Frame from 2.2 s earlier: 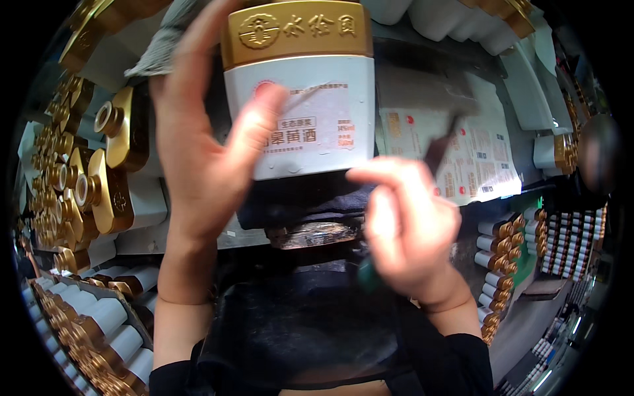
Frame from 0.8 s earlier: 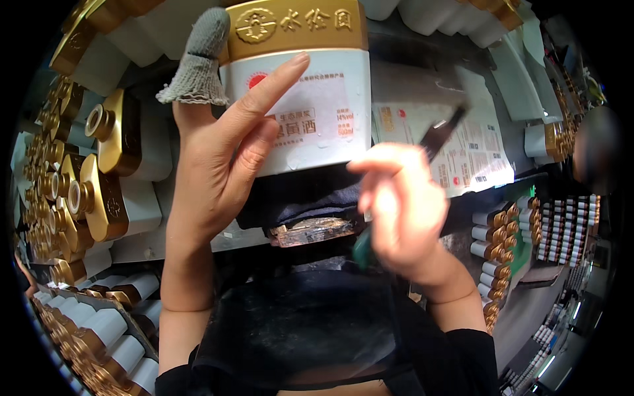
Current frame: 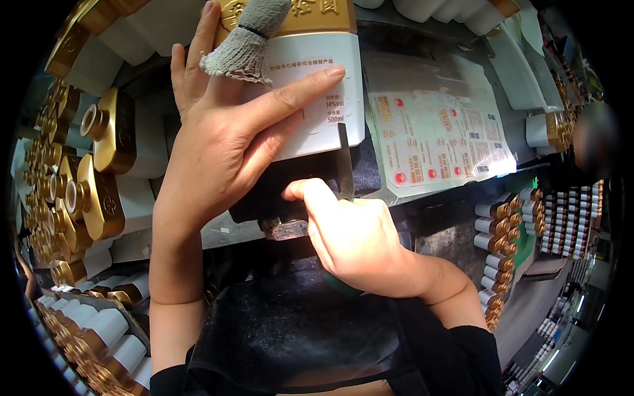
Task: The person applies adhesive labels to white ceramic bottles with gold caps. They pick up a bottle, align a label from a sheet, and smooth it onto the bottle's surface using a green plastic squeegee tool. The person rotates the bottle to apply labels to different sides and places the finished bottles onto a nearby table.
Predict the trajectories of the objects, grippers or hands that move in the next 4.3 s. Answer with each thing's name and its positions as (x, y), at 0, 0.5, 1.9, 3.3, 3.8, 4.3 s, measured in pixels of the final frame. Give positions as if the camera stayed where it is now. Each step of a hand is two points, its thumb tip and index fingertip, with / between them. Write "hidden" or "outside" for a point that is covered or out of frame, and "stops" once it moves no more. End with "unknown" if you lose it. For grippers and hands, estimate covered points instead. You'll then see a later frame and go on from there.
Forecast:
white bottle with gold top: (295, 61) hidden (293, 63) (285, 65) stops
green plastic squeegee: (340, 283) (342, 284) hidden (394, 192) (392, 193) (382, 181)
front label with red logo: (305, 99) hidden (307, 103) (291, 101) stops
right hand: (321, 213)/(300, 193) (311, 218)/(297, 195) (313, 217)/(298, 198) (336, 113)/(372, 110) (333, 108)/(370, 109) (330, 91)/(370, 101)

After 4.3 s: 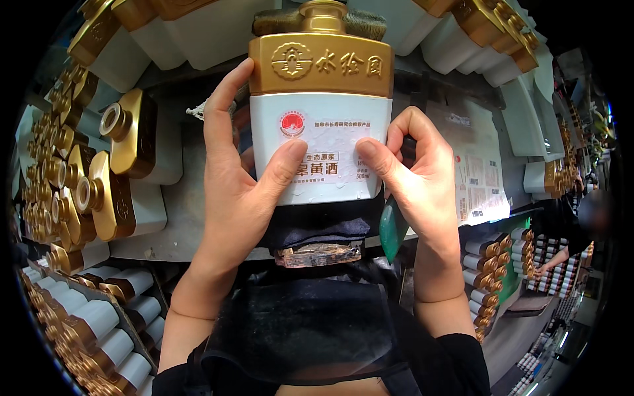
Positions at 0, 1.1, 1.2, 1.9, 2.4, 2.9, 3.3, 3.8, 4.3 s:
white bottle with gold top: (320, 113) (319, 114) (319, 112) (307, 110) (318, 136) (327, 143) (318, 111) (320, 111) (308, 107)
green plastic squeegee: (390, 230) (397, 239) (398, 239) (387, 157) (369, 93) (342, 171) (357, 139) (367, 236) (257, 177)
thin metal strip: hidden hidden hidden (526, 110) (487, 66) (441, 165) (487, 111) (460, 227) hidden
front label with red logo: (323, 148) (321, 149) (322, 148) (315, 151) (327, 164) (338, 164) (323, 147) (323, 153) (311, 139)
left hand: (304, 144)/(253, 68) (297, 175)/(248, 79) (292, 175)/(247, 81) (304, 185)/(257, 83) (295, 166)/(279, 99) (288, 179)/(281, 121) (268, 185)/(256, 124) (304, 174)/(252, 91) (227, 163)/(223, 113)
right hand: (358, 144)/(390, 156) (359, 167)/(388, 162) (360, 167)/(389, 162) (398, 161)/(412, 111) (400, 95)/(382, 63) (359, 172)/(348, 155) (395, 148)/(377, 135) (392, 233)/(386, 233) (304, 191)/(276, 189)

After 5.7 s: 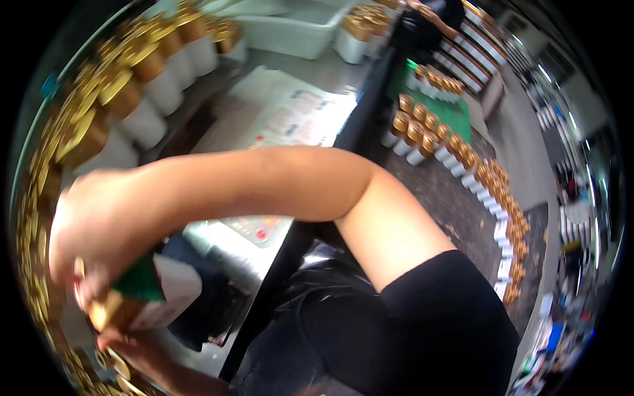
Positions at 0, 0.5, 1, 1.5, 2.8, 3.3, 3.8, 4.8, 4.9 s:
white bottle with gold top: (149, 295) (407, 181) (436, 156) (435, 155) hidden hidden hidden hidden hidden
white bottle with gold top: (441, 139) (441, 139) (441, 139) (432, 121) (307, 156) (145, 283) (146, 274) (154, 312) (154, 311)
green plastic squeegee: (141, 281) (436, 197) (435, 170) (429, 137) (380, 100) (259, 263) (344, 126) (275, 80) (274, 80)
thin metal strip: hidden hidden hidden (446, 111) (299, 23) (185, 198) hidden hidden hidden
left hand: (111, 331)/(100, 306) (107, 269)/(113, 231) (146, 246)/(138, 235) (166, 241)/(164, 233) (268, 283)/(212, 226) (135, 293)/(123, 279) (125, 303)/(115, 290) (142, 350)/(132, 341) (143, 350)/(134, 341)
right hand: (99, 308)/(90, 287) (414, 163)/(416, 167) (438, 152)/(440, 155) (429, 115)/(429, 116) (332, 88)/(343, 79) (203, 253)/(181, 235) (317, 105)/(305, 100) (251, 86)/(243, 79) (251, 87)/(243, 79)

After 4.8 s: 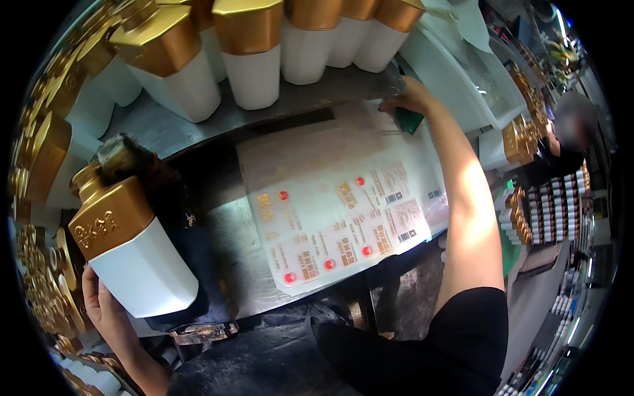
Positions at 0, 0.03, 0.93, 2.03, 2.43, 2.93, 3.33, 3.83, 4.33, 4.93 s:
white bottle with gold top: (134, 247) (135, 247) (136, 245) (118, 264) (131, 253) stops
green plastic squeegee: (408, 120) (408, 120) (334, 367) (225, 319) (229, 319) (206, 306) (206, 307) (217, 316) stops
thin metal strip: hidden hidden (373, 209) (215, 252) (191, 205) (179, 205) (177, 190) (186, 198) (185, 198) (175, 191)
back label with barcode: (388, 107) (387, 106) (283, 233) (123, 291) (140, 283) stops
left hand: (100, 279)/(96, 261) (101, 281)/(97, 262) (186, 308)/(96, 245) (119, 277)/(78, 236) (135, 281)/(78, 222) (126, 269)/(79, 215) (130, 278)/(80, 216) (129, 288)/(83, 220) (136, 293)/(84, 220) (131, 283)/(86, 220)
right hand: (382, 107)/(380, 92) (382, 108)/(380, 93) (301, 276)/(310, 282) (175, 258)/(181, 206) (165, 272)/(176, 187) (155, 258)/(165, 176) (163, 265)/(162, 179) (173, 273)/(165, 186) (171, 270)/(164, 186) (161, 267)/(168, 184)

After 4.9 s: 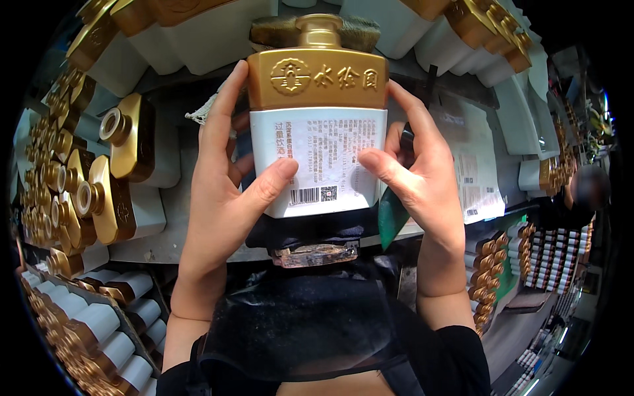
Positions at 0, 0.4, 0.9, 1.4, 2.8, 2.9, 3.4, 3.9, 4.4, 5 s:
white bottle with gold top: (318, 127) (319, 125) (318, 124) (314, 126) (307, 124) (307, 124) (293, 115) (299, 118) (304, 121) (309, 120)
green plastic squeegee: (391, 218) (390, 216) (449, 138) (304, 224) (319, 162) (325, 283) (437, 202) (433, 165) (426, 133) (433, 151)
thin metal strip: (426, 94) (428, 91) (410, 190) (363, 311) (379, 219) (355, 292) (451, 132) (421, 109) (414, 95) (434, 102)
back label with barcode: (323, 160) (323, 159) (326, 158) (327, 158) (308, 151) (302, 154) hidden hidden hidden hidden
front label with red logo: hidden hidden hidden hidden hidden (421, 160) (403, 157) (392, 117) (393, 114) (398, 125)
left hand: (298, 164)/(243, 72) (291, 149)/(245, 72) (303, 200)/(246, 83) (242, 178)/(237, 118) (225, 184)/(215, 122) (283, 217)/(210, 114) (297, 198)/(331, 153) (286, 205)/(227, 117) (288, 230)/(202, 128) (241, 200)/(211, 145)
right hand: (355, 155)/(381, 86) (356, 146)/(382, 85) (469, 96)/(431, 83) (337, 191)/(312, 196) (332, 213)/(334, 213) (347, 254)/(346, 255) (434, 158)/(424, 149) (427, 133)/(416, 121) (407, 108)/(407, 94) (419, 122)/(410, 112)

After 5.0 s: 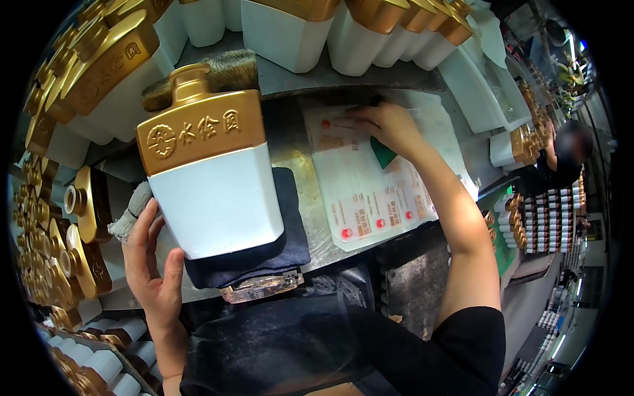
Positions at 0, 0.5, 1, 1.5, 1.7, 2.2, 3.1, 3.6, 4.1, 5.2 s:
green plastic squeegee: (382, 152) (387, 161) (380, 154) (369, 135) (371, 135) (338, 318) (295, 257) (295, 263) (282, 334) (287, 342)
thin metal strip: (373, 101) (374, 111) (361, 106) hidden hidden hidden (331, 121) (334, 127) (300, 237) (280, 241)
front label with red logo: (340, 135) (338, 150) (330, 132) (331, 129) (339, 114) (219, 260) (227, 204) (228, 207) (228, 190) (232, 194)
left hand: (178, 251)/(146, 206) (161, 243)/(147, 211) unknown
right hand: (361, 126)/(350, 118) (374, 129)/(356, 120) (357, 129)/(349, 121) (338, 118)/(341, 106) (350, 111)/(354, 105) (262, 228)/(251, 205) (259, 203)/(278, 123) (261, 211)/(276, 124) (275, 281)/(247, 257) (265, 286)/(241, 267)

